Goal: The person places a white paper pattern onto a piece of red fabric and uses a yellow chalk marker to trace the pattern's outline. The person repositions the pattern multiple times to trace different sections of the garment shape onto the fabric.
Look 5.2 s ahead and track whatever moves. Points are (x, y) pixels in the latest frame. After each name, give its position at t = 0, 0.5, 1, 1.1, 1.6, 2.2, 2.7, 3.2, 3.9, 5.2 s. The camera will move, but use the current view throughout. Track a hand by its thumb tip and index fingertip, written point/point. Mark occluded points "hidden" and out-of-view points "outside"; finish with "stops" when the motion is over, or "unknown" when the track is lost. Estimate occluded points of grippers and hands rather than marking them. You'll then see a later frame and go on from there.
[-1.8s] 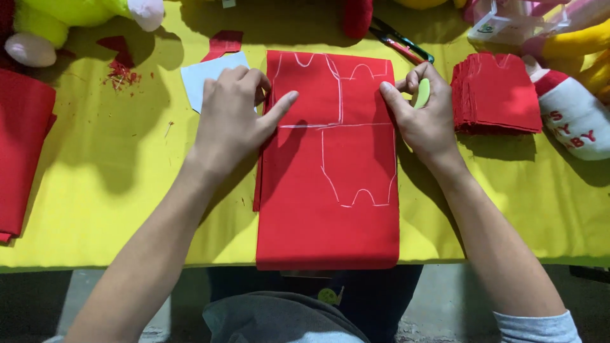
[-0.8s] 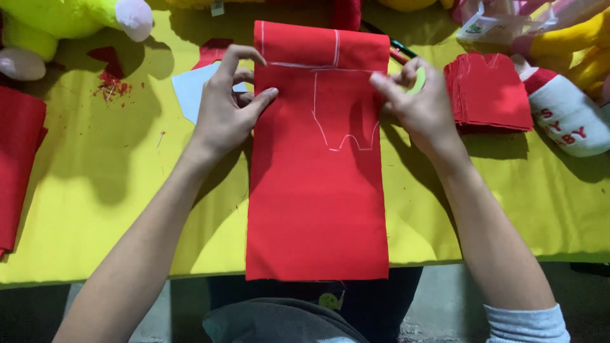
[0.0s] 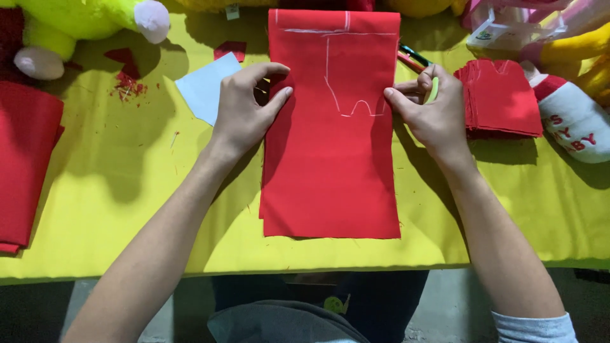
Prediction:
white paper garment pattern: (205, 89) (205, 89) (228, 97) (226, 94) (216, 81) (329, 105) (306, 131) (299, 134) (302, 126) (295, 113)
red fabric strip with chalk outlines: (332, 126) (327, 128) (325, 95) stops
yellow round tailor's chalk: (433, 91) (428, 92) (423, 95) (423, 95) (425, 93) (411, 113) (396, 119) (379, 137) (365, 155) (354, 181)
left hand: (290, 89)/(288, 73) (266, 76)/(244, 49) (251, 89)/(213, 75) (254, 89)/(206, 74) (238, 59)/(194, 35) (318, 111)/(300, 106) (302, 121)/(311, 101) (304, 151)/(296, 129) (292, 167)/(298, 132) (297, 158)/(303, 120)
right hand: (389, 90)/(423, 92) (389, 86)/(419, 90) (387, 90)/(416, 94) (386, 91)/(416, 95) (391, 84)/(416, 90) (371, 105)/(403, 115) (358, 116)/(390, 121) (346, 132)/(342, 122) (339, 150)/(342, 141) (324, 180)/(315, 162)

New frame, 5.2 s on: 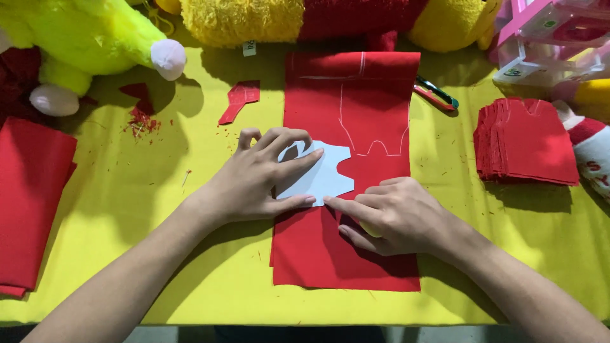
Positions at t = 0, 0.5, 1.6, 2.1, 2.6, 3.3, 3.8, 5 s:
white paper garment pattern: (315, 175) (317, 172) (317, 171) (316, 170) (317, 171) (315, 170) (315, 171) (312, 140)
yellow round tailor's chalk: (372, 229) (377, 226) (414, 171) (393, 191) (380, 190) (328, 204) (324, 199) (390, 140)
left hand: (312, 200)/(319, 158) (304, 198)/(311, 150) (300, 200)/(312, 151) (299, 201)/(311, 151) (300, 201)/(310, 153) (302, 201)/(311, 154) (301, 201)/(312, 152) (291, 144)/(301, 132)
right hand: (340, 225)/(330, 205) (345, 222)/(334, 203) (382, 159)/(377, 156) (356, 189)/(358, 177) (389, 198)/(350, 172) (340, 208)/(334, 199) (330, 206)/(334, 196) (399, 137)/(404, 126)

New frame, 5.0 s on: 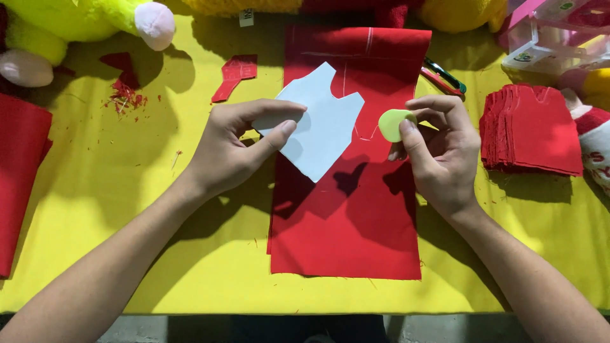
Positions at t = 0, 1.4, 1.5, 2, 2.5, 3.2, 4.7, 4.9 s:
white paper garment pattern: (315, 122) (317, 155) stops
yellow round tailor's chalk: (396, 125) (385, 134) (386, 134) (385, 134) (383, 135) (380, 161) stops
left hand: (292, 125)/(302, 113) (308, 180)/(319, 142) (309, 179)/(318, 142) (302, 186)/(318, 146) (302, 187)/(319, 142) (303, 185)/(321, 149) stops
right hand: (406, 122)/(411, 110) (394, 131)/(399, 122) (395, 129)/(400, 123) (394, 131)/(399, 122) (392, 132)/(396, 123) (385, 156)/(389, 144) (381, 153)/(389, 148) (381, 153)/(389, 149)

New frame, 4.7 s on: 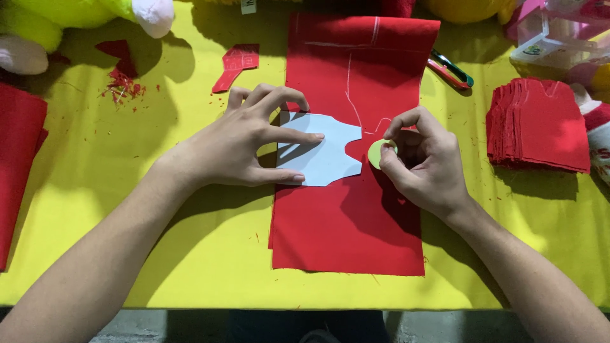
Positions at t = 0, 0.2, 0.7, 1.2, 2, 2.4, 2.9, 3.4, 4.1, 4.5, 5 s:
yellow round tailor's chalk: (380, 153) (380, 154) (380, 154) (381, 154) (380, 140) (378, 138) (384, 144) (379, 165) (370, 185) (336, 191) (330, 193)
right hand: (384, 147)/(393, 142) (384, 147)/(393, 143) (385, 146)/(394, 142) (386, 147)/(394, 141) (384, 132)/(396, 132) (380, 131)/(393, 130) (389, 134)/(406, 135) (384, 157)/(399, 152) (372, 177)/(390, 177) (349, 198)/(350, 190) (343, 201)/(338, 190)

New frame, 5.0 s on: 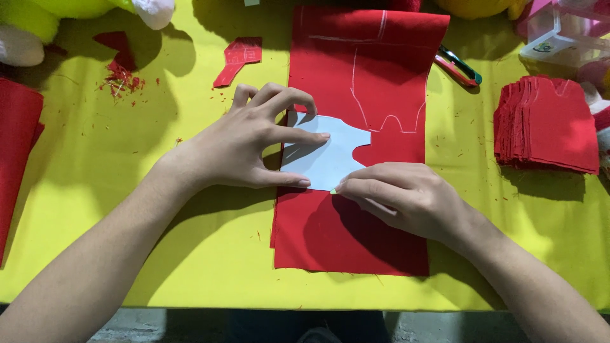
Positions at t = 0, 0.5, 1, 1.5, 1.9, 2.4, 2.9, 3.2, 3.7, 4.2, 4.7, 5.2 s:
white paper garment pattern: (323, 152) (323, 153) (314, 156) (354, 224) (388, 232) (395, 226) (399, 225) (391, 225) (387, 248) (385, 242) (383, 227) (383, 227)
yellow round tailor's chalk: (335, 191) (390, 129) (407, 111) stops
left hand: (307, 189)/(327, 143) (309, 173)/(327, 127) (309, 158)/(309, 122) (338, 257)/(360, 217) (364, 314)/(388, 242) (380, 322)/(403, 230) (379, 318)/(403, 238) (372, 306)/(392, 241) (358, 322)/(391, 255) (363, 324)/(394, 246) (366, 311)/(395, 232) (368, 308)/(393, 234)
right hand: (348, 199)/(342, 188) (403, 129)/(414, 126) (417, 106)/(432, 101) (428, 110)/(417, 109) (429, 107)/(419, 109) (427, 106)/(418, 107) (427, 106)/(416, 107) stops

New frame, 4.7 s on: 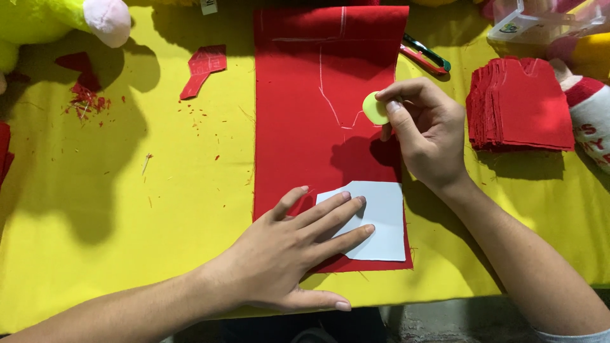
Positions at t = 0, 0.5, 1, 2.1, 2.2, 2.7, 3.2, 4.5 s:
yellow round tailor's chalk: (376, 109) (377, 107) (377, 107) (394, 95) (410, 82) (407, 80) (405, 83) (405, 88)
left hand: (348, 308)/(372, 226) (349, 304)/(371, 227) (349, 304)/(373, 231) (348, 315)/(385, 238) (341, 313)/(378, 232) (219, 75)/(226, 99) (227, 78)/(225, 106) (346, 283)/(351, 203)
right hand: (389, 99)/(379, 99) (389, 98)/(381, 99) (388, 98)/(382, 97) (408, 87)/(401, 87) (424, 81)/(415, 78) (414, 78)/(407, 66) (411, 78)/(405, 70) (412, 81)/(406, 76)

